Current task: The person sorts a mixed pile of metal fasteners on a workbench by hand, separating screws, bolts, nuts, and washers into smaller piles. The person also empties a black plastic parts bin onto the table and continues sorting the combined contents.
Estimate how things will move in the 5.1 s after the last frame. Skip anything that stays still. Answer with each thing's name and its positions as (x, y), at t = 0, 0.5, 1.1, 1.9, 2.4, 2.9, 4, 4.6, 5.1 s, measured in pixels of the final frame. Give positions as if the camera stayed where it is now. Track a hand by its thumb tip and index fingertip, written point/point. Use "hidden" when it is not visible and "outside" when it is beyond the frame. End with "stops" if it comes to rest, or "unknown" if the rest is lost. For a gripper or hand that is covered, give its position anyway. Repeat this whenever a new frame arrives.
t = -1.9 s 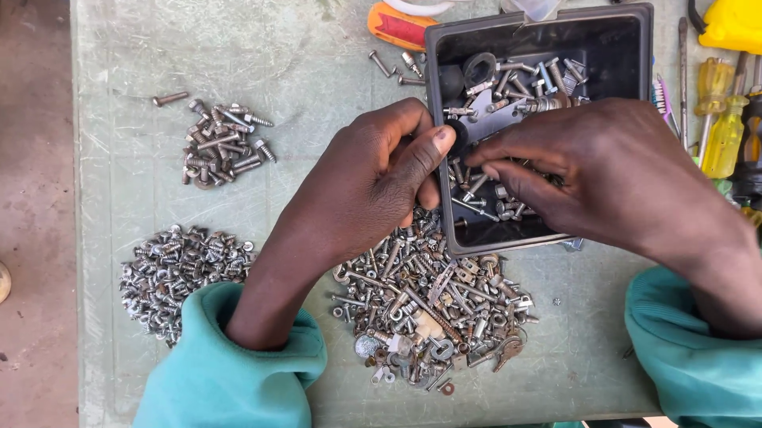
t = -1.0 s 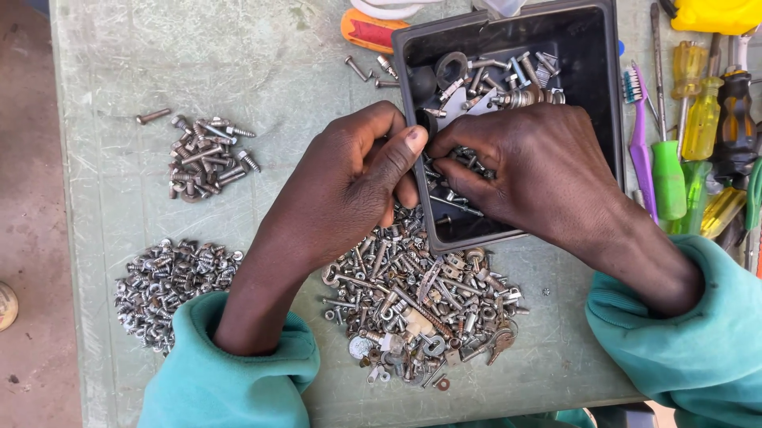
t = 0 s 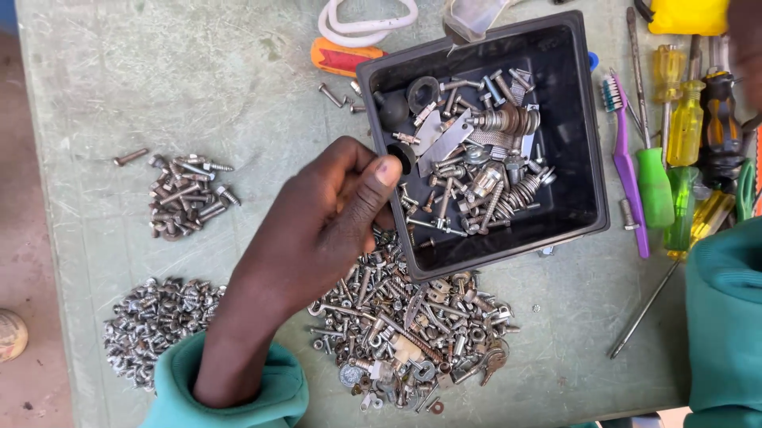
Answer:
black plastic parts bin: (482, 143) (487, 155) (487, 152) (477, 134) (465, 114) (473, 151) (445, 235) (472, 201) (538, 173)
metal watch strap piece: hidden hidden hidden hidden (502, 1) (505, 39) hidden (397, 257) (397, 257)
black rubber ring cap: (424, 93) (420, 104) (427, 102) (384, 51) (379, 42) (379, 110) hidden hidden hidden
left hand: (393, 176)/(374, 206) (400, 184)/(377, 134) (393, 182)/(384, 131) (350, 167)/(340, 100) (346, 164)/(302, 79) (317, 154)/(352, 90) (186, 270)/(302, 140) (228, 250)/(366, 170) (245, 264)/(385, 208)
right hand: (717, 14)/(702, 24) outside/(756, 28) outside (616, 38)/outside (561, 77)/(624, 78) (567, 74)/(658, 131) (573, 278)/(666, 344) (616, 248)/(712, 329) (677, 234)/(748, 321)

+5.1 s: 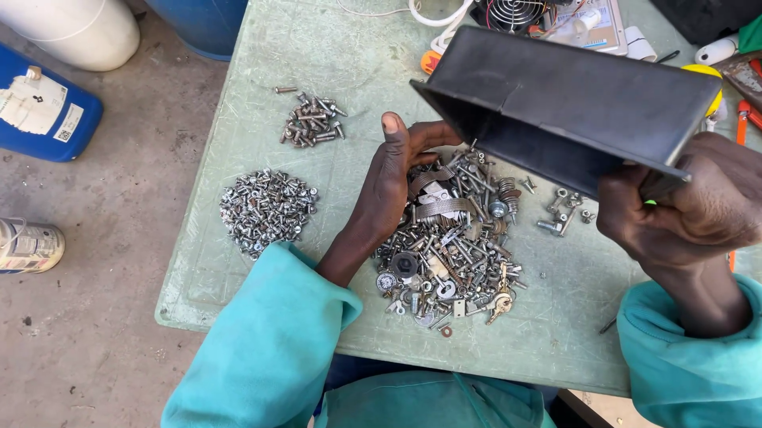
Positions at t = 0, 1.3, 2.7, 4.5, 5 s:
black plastic parts bin: (566, 113) (511, 80) (318, 16) hidden hidden
left hand: (387, 121)/(461, 139) (413, 126)/(420, 99) (236, 13)/(222, 34) (129, 269)/(171, 200) (110, 219)/(179, 164)
right hand: (640, 159)/(675, 208) (656, 125)/(667, 148) (585, 137)/(584, 164) unknown

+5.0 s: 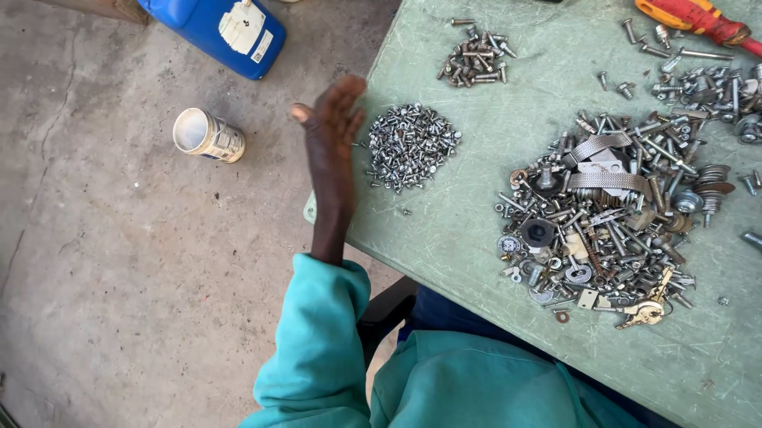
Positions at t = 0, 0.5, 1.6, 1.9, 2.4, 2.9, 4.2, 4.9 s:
large silver hex bolt: (751, 240) (751, 240) (751, 240) (751, 240) (671, 202) (647, 223) hidden hidden
metal watch strap piece: (608, 182) (608, 182) (608, 182) hidden hidden hidden (539, 181) (517, 206)
left hand: (296, 118)/(349, 83) (297, 138)/(330, 102) (414, 137)/(407, 106) (695, 164)/(723, 136) (627, 156)/(684, 100) (671, 134)/(686, 120) outside (623, 112)/(685, 101)

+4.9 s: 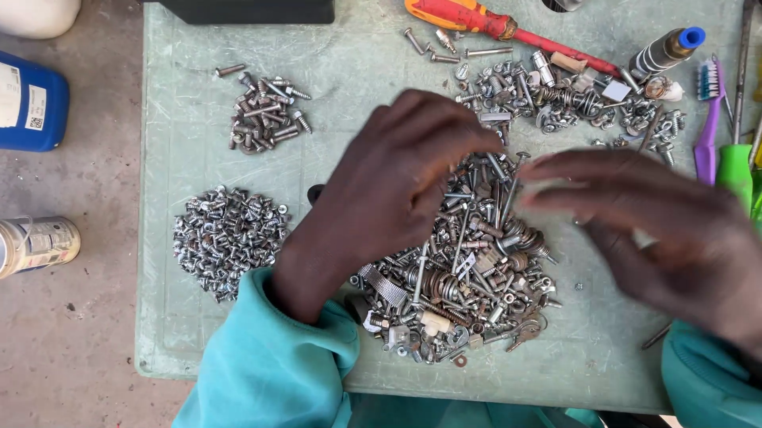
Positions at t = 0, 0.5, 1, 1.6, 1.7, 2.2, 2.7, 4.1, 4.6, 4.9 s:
long thin bolt: (512, 190) (512, 190) (536, 220) stops
left hand: (443, 164)/(494, 146) (445, 181)/(439, 197) (439, 163)/(479, 159) (431, 127)/(470, 118) (428, 131)/(469, 118) (426, 167)/(469, 152) (440, 150)/(468, 124) (346, 133)/(388, 60) (363, 160)/(381, 161) (403, 159)/(465, 123)
right hand: (582, 214)/(525, 205) (572, 163)/(548, 154) (578, 221)/(567, 203) (530, 163)/(536, 159) (562, 161)/(568, 159) (580, 172)/(554, 161) (559, 203)/(511, 183) (539, 227)/(482, 202) (588, 162)/(543, 150) (568, 193)/(532, 176)

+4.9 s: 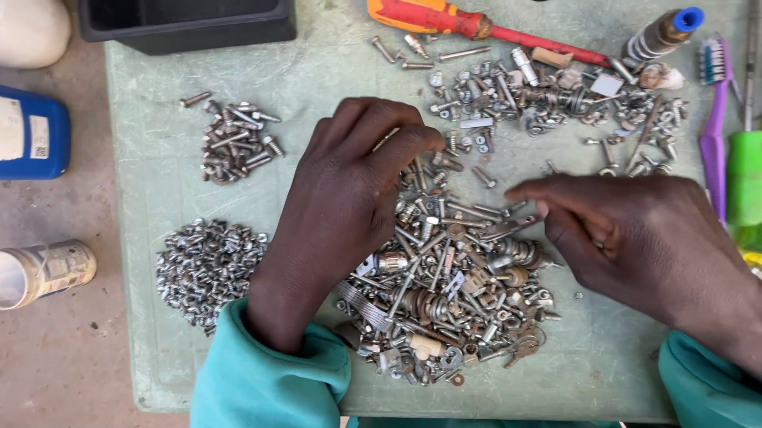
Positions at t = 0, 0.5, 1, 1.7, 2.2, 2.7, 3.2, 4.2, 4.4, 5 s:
left hand: (376, 186)/(436, 145) (354, 181)/(413, 142) (338, 204)/(410, 127) (387, 200)/(443, 155) (426, 180)/(470, 137) (413, 189)/(465, 160) (470, 211)/(483, 205) (532, 238)/(565, 218) (591, 279)/(595, 235) (583, 260)/(552, 248)
right hand: (559, 203)/(519, 187) (570, 185)/(538, 172) (580, 174)/(546, 171) (606, 162)/(570, 152) (609, 166)/(575, 149) (618, 161)/(583, 145) (696, 115)/(663, 115) (667, 214)/(649, 199) (695, 166)/(690, 159) (690, 237)/(662, 216)

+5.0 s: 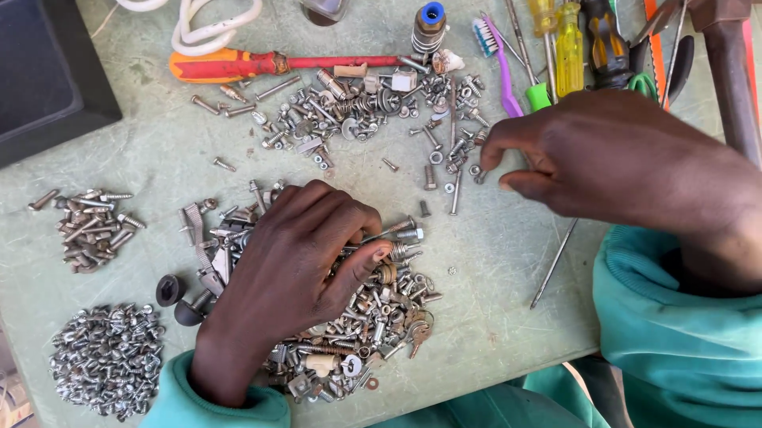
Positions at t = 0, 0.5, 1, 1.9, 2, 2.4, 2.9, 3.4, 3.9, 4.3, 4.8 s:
small silver screw: hidden hidden hidden hidden hidden hidden (329, 143) (340, 165) (341, 168) (348, 171) (348, 167)
left hand: (389, 244)/(372, 240) (383, 249)/(366, 239) (385, 250)/(365, 240) (414, 183)/(406, 180) (436, 169)/(436, 169) (440, 169)/(465, 149) (334, 156)/(325, 141) (341, 174)/(334, 158) (341, 180)/(351, 160) (346, 181)/(355, 164) (345, 176)/(358, 162)
right hand: (512, 190)/(490, 178) (497, 176)/(473, 174) (475, 145)/(455, 146) (477, 119)/(467, 122) (514, 80)/(520, 81) (538, 31)/(529, 64) (486, 133)/(475, 143) (491, 96)/(477, 95) (460, 122)/(457, 107) (467, 119)/(467, 102) (521, 51)/(512, 52)

